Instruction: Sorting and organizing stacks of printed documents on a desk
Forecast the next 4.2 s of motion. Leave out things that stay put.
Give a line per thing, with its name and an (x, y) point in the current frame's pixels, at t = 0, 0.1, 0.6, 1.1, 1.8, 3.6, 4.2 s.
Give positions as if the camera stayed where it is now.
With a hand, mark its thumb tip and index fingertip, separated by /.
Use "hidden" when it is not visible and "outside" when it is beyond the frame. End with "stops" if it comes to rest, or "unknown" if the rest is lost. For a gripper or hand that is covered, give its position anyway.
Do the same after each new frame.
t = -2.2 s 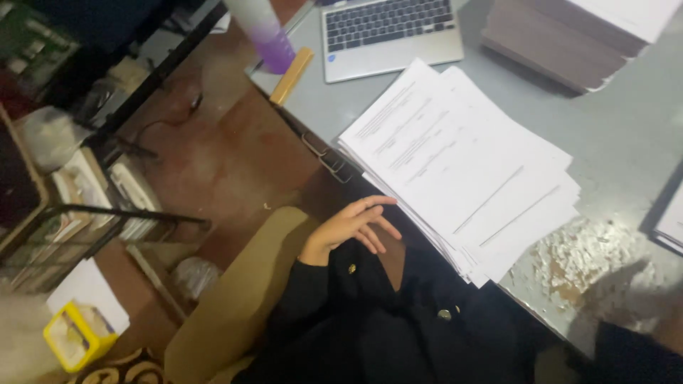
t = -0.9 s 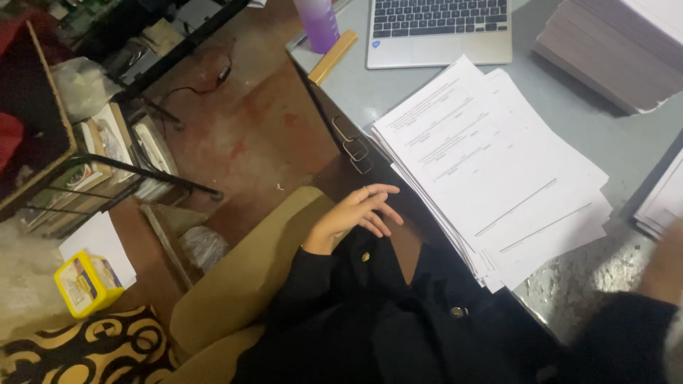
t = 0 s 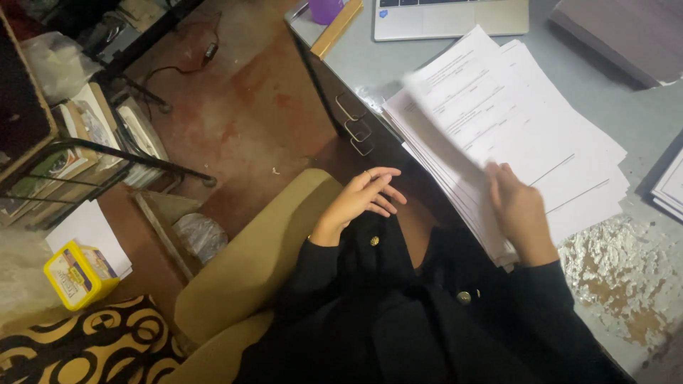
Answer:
folded white printed sheet: (502, 139) (515, 135) (522, 128) (522, 132) (462, 213) outside outside
left hand: (388, 176)/(400, 172) (388, 177)/(399, 173) (390, 181)/(401, 178) (389, 184)/(401, 180) (400, 199)/(402, 188) (395, 155)/(401, 149) (422, 131)/(409, 111)
right hand: (485, 180)/(486, 161) (506, 181)/(510, 136) (498, 197)/(484, 178) (491, 202)/(495, 176) (488, 296)/(470, 275) outside (514, 217)/(537, 200)

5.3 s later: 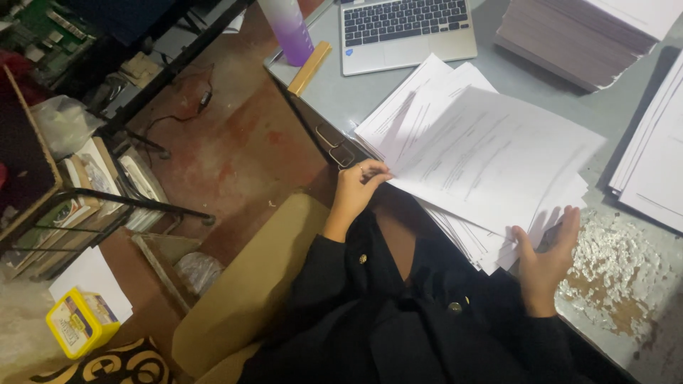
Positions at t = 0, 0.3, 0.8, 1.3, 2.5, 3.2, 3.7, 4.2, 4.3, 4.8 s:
folded white printed sheet: (493, 162) (493, 193) (470, 209) (476, 210) (486, 206) (503, 161) (484, 170) (484, 170) (485, 164) (487, 150)
left hand: (390, 176)/(388, 173) (382, 173)/(381, 169) (392, 180)/(403, 183) (397, 183)/(409, 187) (392, 190)/(389, 198) (404, 188)/(401, 180) (399, 191)/(384, 192) (402, 184)/(386, 186) (405, 175)/(387, 178) (405, 172)/(396, 156)
right hand: (517, 228)/(578, 210) (529, 231)/(576, 200) (523, 254)/(521, 231) (525, 256)/(517, 229) (550, 231)/(558, 251) (523, 235)/(533, 227) (525, 229)/(562, 197) (524, 226)/(556, 196) (524, 222)/(567, 184) (486, 213)/(494, 197)

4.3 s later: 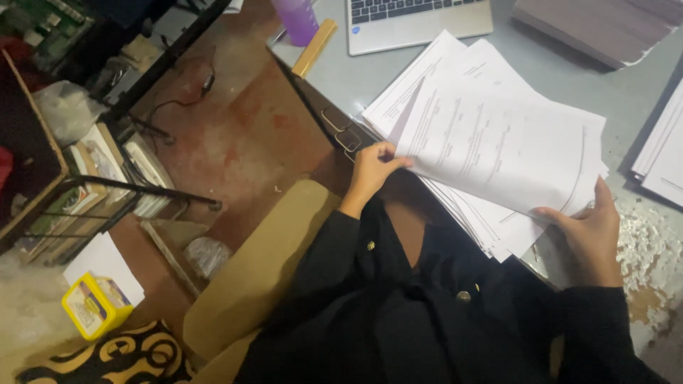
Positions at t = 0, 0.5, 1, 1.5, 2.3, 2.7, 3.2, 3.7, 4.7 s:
folded white printed sheet: (497, 149) (499, 134) (495, 144) (489, 139) (494, 153) (493, 205) (465, 255) (454, 262) (442, 260)
left hand: (412, 161)/(394, 165) (412, 158)/(403, 140) (417, 160)/(410, 141) (425, 176)/(414, 145) (421, 179)/(405, 144) (424, 212)/(412, 187) (428, 263)/(425, 265) (399, 255)/(392, 257) (366, 216)/(362, 223)
right hand: (536, 210)/(584, 169) (496, 200)/(505, 183) (481, 192)/(476, 178) (486, 184)/(481, 179) (491, 188)/(495, 189) (498, 222)/(491, 224) (448, 265)/(445, 268) (437, 270)/(441, 271) (445, 265)/(444, 259)

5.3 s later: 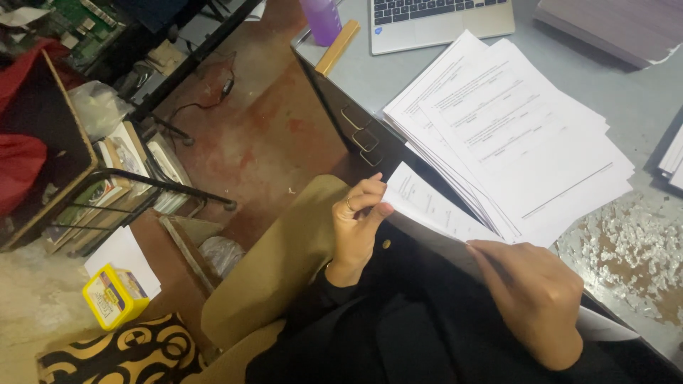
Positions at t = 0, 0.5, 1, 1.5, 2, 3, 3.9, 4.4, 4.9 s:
folded white printed sheet: (470, 237) (468, 242) (467, 245) (467, 241) (460, 248) (463, 256) (478, 258) (472, 245) (440, 243)
left hand: (391, 207)/(389, 208) (436, 249)/(438, 241) (435, 240)/(434, 251) (440, 237)/(435, 250) (406, 223)/(408, 237) (410, 221)/(417, 228) (376, 199)/(382, 199) (454, 236)/(453, 239) (398, 224)/(397, 239)
right hand: (474, 248)/(473, 246) (463, 260)/(461, 252) (454, 263)/(453, 256) (458, 261)/(452, 254) (466, 260)/(463, 252) (489, 259)/(475, 252) (502, 257)/(492, 249) (486, 258)/(481, 256) (474, 263)/(469, 261)

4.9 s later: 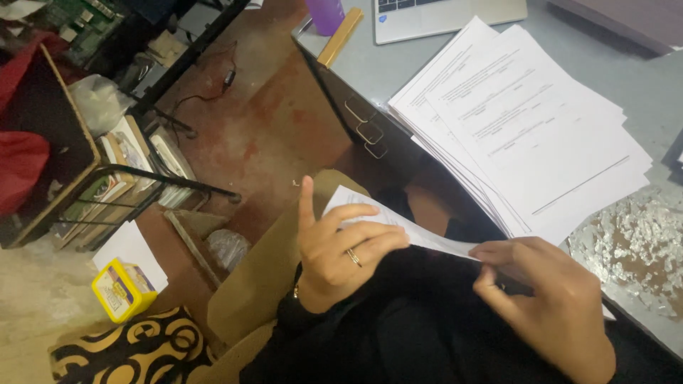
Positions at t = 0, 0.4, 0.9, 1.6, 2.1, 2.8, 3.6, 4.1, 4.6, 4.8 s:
folded white printed sheet: (448, 245) (446, 252) (452, 239) (459, 249) (459, 259) (454, 251) (464, 254) (462, 246) (451, 251) (439, 243)
left hand: (405, 227)/(404, 242) (444, 250)/(436, 249) (443, 236)/(443, 233) (453, 244)/(451, 244) (453, 250)/(448, 249) (455, 242)/(449, 245) (462, 243)/(459, 247) (448, 233)/(444, 241) (442, 235)/(438, 240) (438, 231)/(436, 233)
right hand: (484, 265)/(478, 263) (463, 256)/(458, 259) (471, 253)/(471, 239) (470, 263)/(468, 249) (482, 264)/(480, 257) (462, 247)/(461, 243) (480, 250)/(477, 243) (507, 254)/(504, 244) (557, 257)/(550, 251) (579, 241)/(586, 216)

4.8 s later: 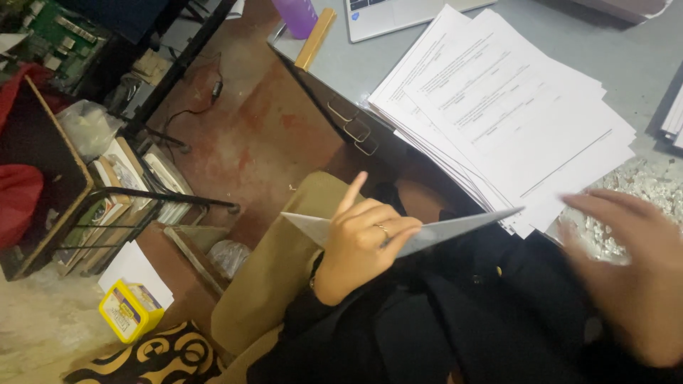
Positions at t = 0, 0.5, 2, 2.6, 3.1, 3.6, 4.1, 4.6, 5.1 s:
folded white printed sheet: (422, 235) (449, 241) (448, 248) (445, 244) (457, 242) (452, 236) (473, 241) (506, 248) (552, 145)
left hand: (420, 222)/(418, 225) (446, 236)/(441, 237) (442, 233)/(437, 241) (417, 222)/(427, 234) (448, 227)/(445, 242) (417, 222)/(424, 230) (375, 215)/(382, 220) (370, 211)/(380, 219) (387, 133)/(391, 129)
right hand: (562, 219)/(565, 194) (460, 231)/(457, 238) (462, 254)/(453, 236) (504, 236)/(478, 235) (494, 243)/(467, 240) (525, 237)/(491, 236) (588, 239)/(555, 237) (629, 245)/(593, 233) (623, 235)/(606, 207)

